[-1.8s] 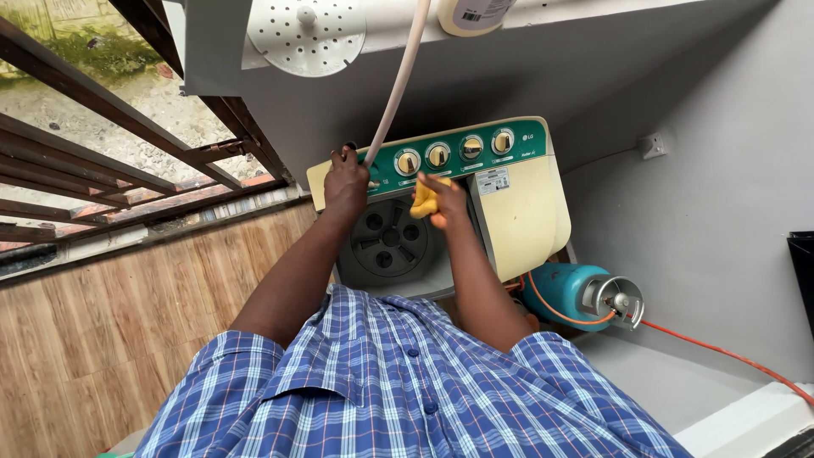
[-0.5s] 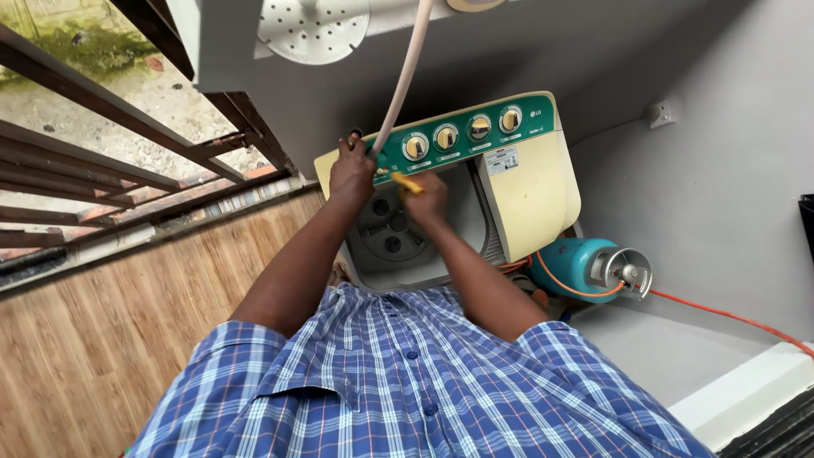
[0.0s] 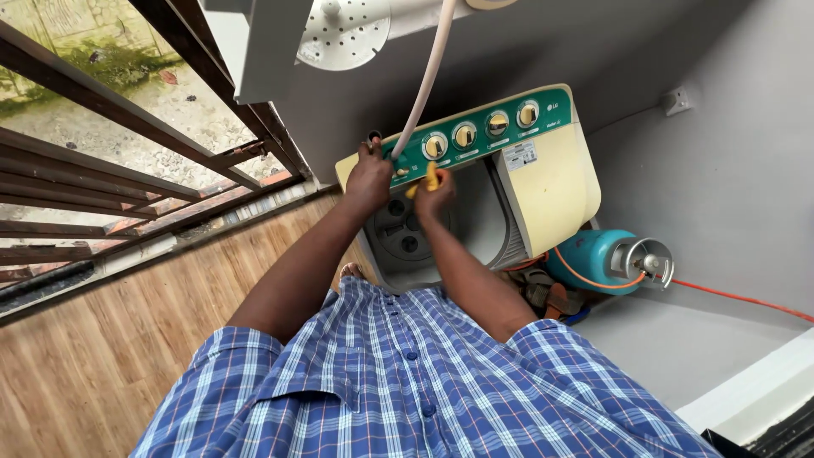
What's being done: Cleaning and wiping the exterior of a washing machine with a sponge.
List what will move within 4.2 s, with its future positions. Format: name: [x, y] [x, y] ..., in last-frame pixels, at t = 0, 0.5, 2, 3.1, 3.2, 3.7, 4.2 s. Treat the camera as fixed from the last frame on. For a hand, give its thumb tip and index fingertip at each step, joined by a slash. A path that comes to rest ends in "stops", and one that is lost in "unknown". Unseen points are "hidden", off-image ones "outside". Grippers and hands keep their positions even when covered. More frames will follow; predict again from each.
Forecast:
yellow sponge: [429, 179] [371, 208] [457, 141] [434, 132] [424, 133] [448, 137] [468, 129]
left hand: [377, 184]/[382, 169] [378, 177]/[383, 163] [373, 173]/[377, 159] [386, 174]/[379, 163] [383, 173]/[375, 162] [372, 167]/[372, 158] [379, 170]/[376, 160]
right hand: [425, 178]/[436, 172] [372, 205]/[376, 197] [458, 150]/[461, 133] [445, 139]/[432, 130] [433, 142]/[423, 138] [456, 141]/[445, 137] [472, 144]/[469, 140]

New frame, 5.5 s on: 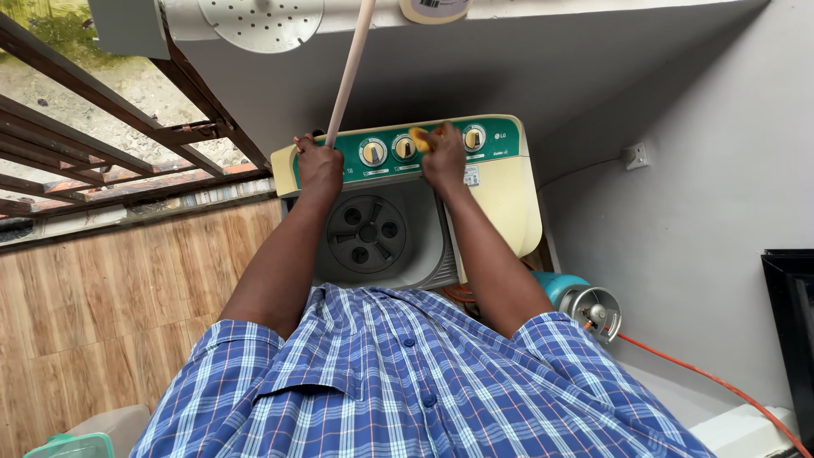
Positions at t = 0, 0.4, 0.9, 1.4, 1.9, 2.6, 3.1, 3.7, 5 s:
yellow sponge: [420, 139] [409, 140] [417, 157] [417, 163] [407, 141] [411, 145] [393, 173] [390, 158] [399, 172]
right hand: [432, 148]/[422, 134] [416, 145]/[416, 130] [423, 169]/[421, 147] [423, 175]/[419, 155] [415, 143]/[415, 133] [391, 161]/[393, 161] [403, 184]/[401, 174] [393, 172]/[400, 161] [405, 137]/[406, 149]

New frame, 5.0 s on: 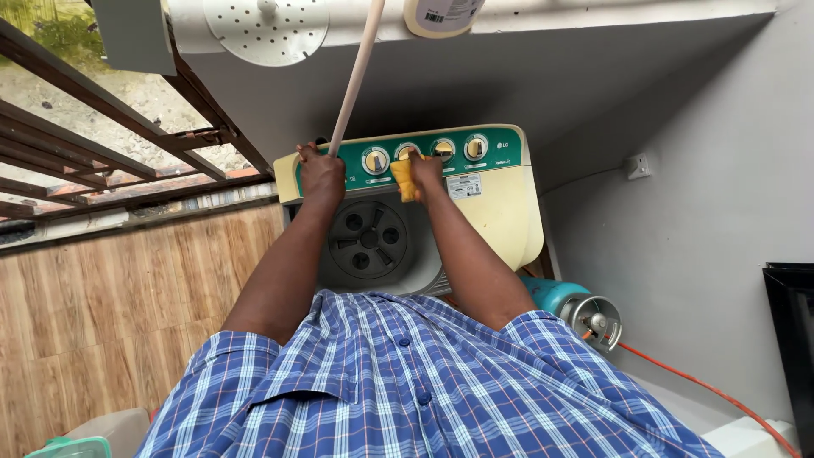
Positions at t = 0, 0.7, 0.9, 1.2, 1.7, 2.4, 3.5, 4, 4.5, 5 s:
yellow sponge: [403, 179] [384, 157] [387, 174] [400, 190] [392, 181] [422, 175] [433, 189] [412, 189] [396, 191] [400, 193]
left hand: [330, 173]/[325, 160] [336, 177]/[329, 164] [334, 179]/[328, 165] [331, 176]/[323, 160] [332, 174]/[324, 160] [331, 176]/[321, 161] [332, 181]/[328, 152] [323, 173]/[325, 161] [315, 175]/[322, 162] [309, 170]/[317, 160]
right hand: [410, 145]/[410, 157] [395, 171]/[385, 154] [395, 186]/[387, 166] [406, 198]/[400, 183] [397, 195]/[397, 177] [425, 185]/[429, 167] [437, 186]/[441, 182] [414, 185]/[426, 187] [395, 188]/[405, 186] [400, 190]/[414, 189]

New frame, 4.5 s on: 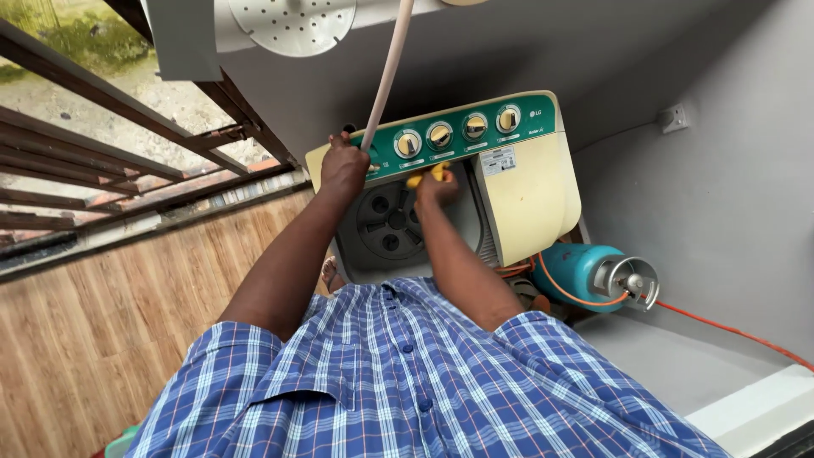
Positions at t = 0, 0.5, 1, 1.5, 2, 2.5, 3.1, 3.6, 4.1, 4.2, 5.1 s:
yellow sponge: [429, 176] [432, 177] [386, 179] [410, 182] [361, 185] [397, 175] [344, 192] [339, 211] [372, 178] [381, 179] [468, 136]
left hand: [348, 167]/[353, 153] [342, 163]/[348, 152] [345, 161]/[345, 154] [339, 160]/[343, 156] [339, 159]/[342, 154] [338, 158]/[343, 154] [341, 159]/[343, 156] [341, 164]/[342, 151] [347, 165]/[346, 153] [343, 162]/[346, 150] [420, 139]/[426, 104]
right hand: [427, 173]/[437, 170] [432, 174]/[446, 172] [377, 179]/[394, 173] [405, 181]/[420, 177] [361, 189]/[379, 183] [397, 174]/[405, 167] [341, 193]/[349, 185] [340, 201]/[340, 192] [368, 176]/[381, 166] [379, 174]/[390, 166] [467, 149]/[474, 135]

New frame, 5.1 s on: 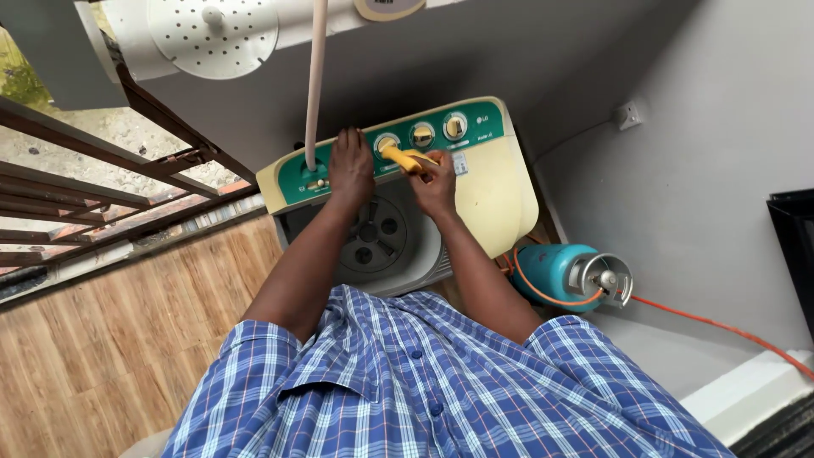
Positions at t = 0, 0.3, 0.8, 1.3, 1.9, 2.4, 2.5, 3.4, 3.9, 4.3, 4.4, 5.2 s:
yellow sponge: [404, 159] [402, 121] [409, 127] [406, 118] [418, 140] [409, 142] [398, 126] [411, 159] [397, 145] [396, 158] [399, 162] [406, 165]
left hand: [357, 164]/[357, 130] [363, 166]/[361, 143] [363, 159]/[362, 145] [367, 159]/[365, 144] [365, 158]/[363, 145] [365, 159]/[362, 146] [365, 159]/[362, 146] [367, 167]/[365, 153] [370, 168]/[367, 151] stops
right hand: [405, 172]/[412, 158] [415, 137]/[401, 115] [416, 143]/[403, 135] [420, 129]/[407, 120] [408, 163]/[405, 158] [420, 148]/[407, 139] [414, 134]/[396, 121] [420, 166]/[411, 153] [405, 157]/[394, 140] [404, 170]/[404, 157] [409, 174]/[404, 165] [414, 181]/[405, 161]

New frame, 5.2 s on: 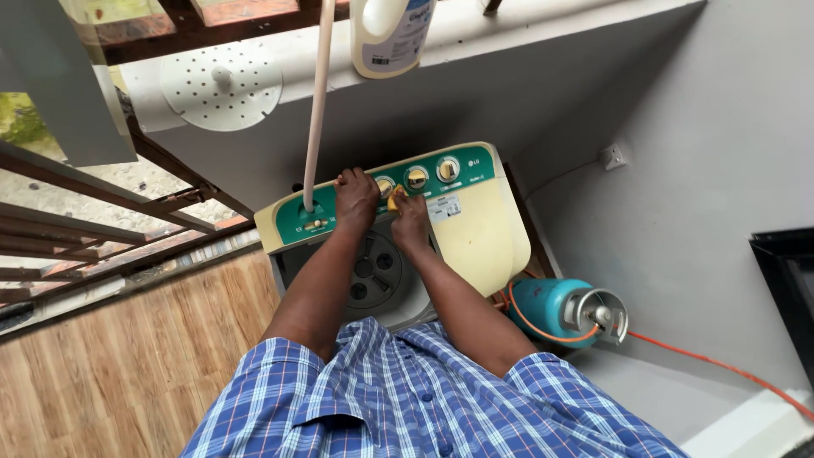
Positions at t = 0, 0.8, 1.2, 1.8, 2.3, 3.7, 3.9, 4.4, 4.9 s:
yellow sponge: [396, 198] [384, 206] [397, 173] [406, 176] [454, 161] [499, 154] [500, 151] [493, 174] [498, 165]
left hand: [360, 194]/[358, 182] [359, 191]/[357, 180] [358, 195]/[356, 180] [363, 195]/[361, 183] [415, 196]/[413, 163] [420, 190]/[422, 172] stops
right hand: [404, 213]/[394, 195] [395, 221]/[387, 203] [411, 188]/[393, 175] [415, 185]/[403, 179] [463, 171]/[453, 167] [522, 155]/[503, 148] [517, 156]/[500, 150] [504, 184]/[494, 172] [506, 179]/[496, 161]

